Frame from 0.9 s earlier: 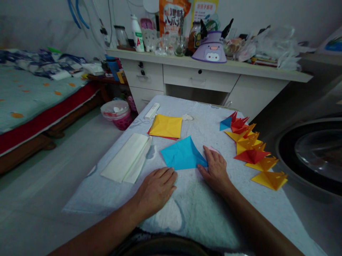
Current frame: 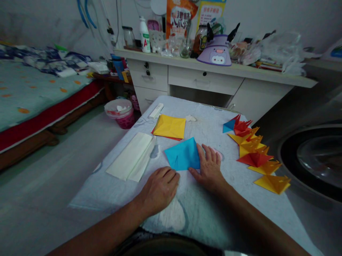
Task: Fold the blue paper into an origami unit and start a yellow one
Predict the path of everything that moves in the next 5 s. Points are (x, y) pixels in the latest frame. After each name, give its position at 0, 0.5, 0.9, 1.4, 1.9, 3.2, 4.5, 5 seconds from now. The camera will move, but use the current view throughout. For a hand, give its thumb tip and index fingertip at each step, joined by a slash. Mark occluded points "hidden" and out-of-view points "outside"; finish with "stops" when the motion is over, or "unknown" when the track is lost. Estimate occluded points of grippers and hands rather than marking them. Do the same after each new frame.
blue origami paper: (183, 155) (186, 155) (184, 155) (187, 154) (185, 163) (188, 159) stops
left hand: (177, 184)/(180, 180) (175, 182)/(177, 181) (171, 179)/(178, 174) (171, 159)/(175, 151) (175, 160)/(177, 156) (188, 183)/(190, 179) (182, 165)/(180, 166) (179, 165)/(177, 167)
right hand: (191, 166)/(197, 145) (214, 164)/(217, 145) (197, 165)/(192, 156) (199, 170)/(192, 169) (206, 172)/(200, 166) (209, 175)/(207, 174) (206, 171)/(205, 173) (204, 170)/(206, 173)

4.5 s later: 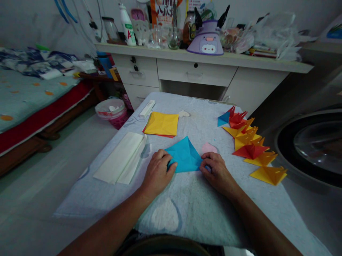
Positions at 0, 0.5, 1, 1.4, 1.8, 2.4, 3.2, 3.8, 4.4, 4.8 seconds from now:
left hand: (175, 163)/(174, 164) (173, 163)/(171, 165) (173, 162)/(171, 165) (176, 165)/(181, 164) (192, 196)/(196, 175) (193, 199)/(196, 174) (196, 193)/(199, 172) (197, 193)/(199, 172) (196, 193)/(197, 171) (175, 196)/(178, 175)
right hand: (201, 167)/(201, 169) (200, 166)/(201, 169) (199, 167)/(201, 169) (199, 167)/(201, 169) (199, 167)/(201, 169) (200, 167)/(202, 168) (201, 169)/(205, 162) (210, 166)/(206, 155) (204, 170)/(195, 167) (195, 176)/(190, 172)

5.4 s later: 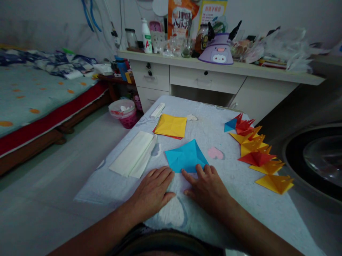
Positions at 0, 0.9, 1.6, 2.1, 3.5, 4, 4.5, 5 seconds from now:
blue origami paper: (186, 156) (188, 158) (188, 155) (190, 154) (194, 158) (191, 156) stops
left hand: (173, 193)/(176, 176) (168, 189)/(174, 178) (175, 153)/(182, 152) (174, 153)/(179, 152) (177, 166)/(190, 169) (183, 170)/(185, 170) (186, 162)/(179, 166) (184, 159)/(178, 163)
right hand: (185, 190)/(183, 170) (222, 182)/(220, 176) (192, 171)/(184, 163) (210, 173)/(202, 168) (215, 172)/(210, 170) (209, 172)/(207, 173) (208, 170)/(207, 172) (207, 169)/(207, 171)

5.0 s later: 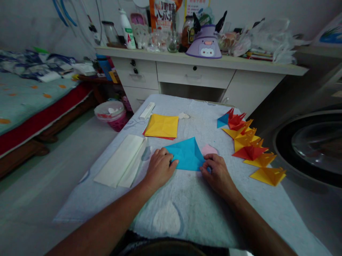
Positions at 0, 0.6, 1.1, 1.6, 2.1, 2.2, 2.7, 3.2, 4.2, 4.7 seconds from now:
left hand: (177, 161)/(172, 165) (177, 161)/(172, 164) (179, 162)/(180, 162) (188, 185)/(191, 168) (189, 187)/(192, 169) (189, 187)/(192, 169) (184, 187)/(188, 171) (170, 183)/(172, 171) (168, 181)/(171, 172) (168, 181)/(171, 172)
right hand: (202, 168)/(203, 170) (202, 168)/(203, 171) (202, 168)/(203, 170) (202, 168)/(204, 171) (203, 167)/(201, 164) (202, 168)/(197, 167) (198, 176)/(190, 174) (184, 191)/(181, 170) (207, 190)/(204, 174) (216, 185)/(211, 176)

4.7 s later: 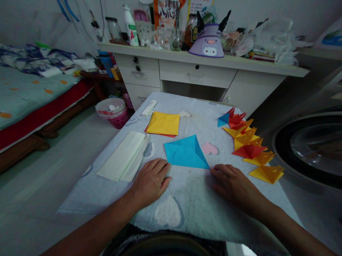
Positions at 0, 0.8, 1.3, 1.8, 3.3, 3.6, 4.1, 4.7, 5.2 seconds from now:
blue origami paper: (185, 153) (182, 151) (181, 152) (193, 146) (187, 152) (186, 153) stops
left hand: (168, 177)/(172, 168) (164, 174)/(168, 164) (169, 173)/(172, 161) (179, 159)/(182, 150) (170, 166)/(171, 167) (170, 165)/(170, 167) (169, 163)/(168, 164) (169, 163)/(171, 162) (187, 182)/(193, 174)
right hand: (215, 182)/(211, 173) (193, 166)/(187, 161) (197, 164)/(191, 164) (199, 166)/(196, 169) (193, 171)/(191, 169) (193, 164)/(194, 167) (195, 162)/(199, 165) stops

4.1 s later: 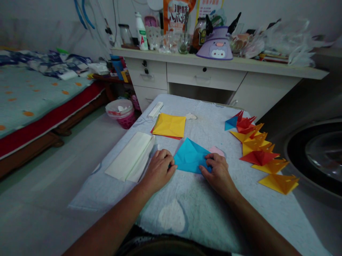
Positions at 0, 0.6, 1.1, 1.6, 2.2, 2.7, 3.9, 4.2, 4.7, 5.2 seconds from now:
left hand: (174, 166)/(173, 167) (174, 165)/(177, 164) (192, 186)/(198, 179) (190, 186)/(196, 177) (189, 184)/(191, 180) (176, 185)/(180, 176) (185, 177)/(192, 163) (199, 171)/(203, 167) (191, 176)/(192, 174) (180, 173)/(185, 174)
right hand: (201, 165)/(204, 169) (200, 165)/(204, 169) (201, 164)/(204, 168) (200, 164)/(203, 158) (197, 168)/(206, 152) (206, 170)/(213, 148) (207, 170)/(207, 169) (204, 171)/(206, 171) (211, 169)/(206, 162) (210, 171)/(206, 167)

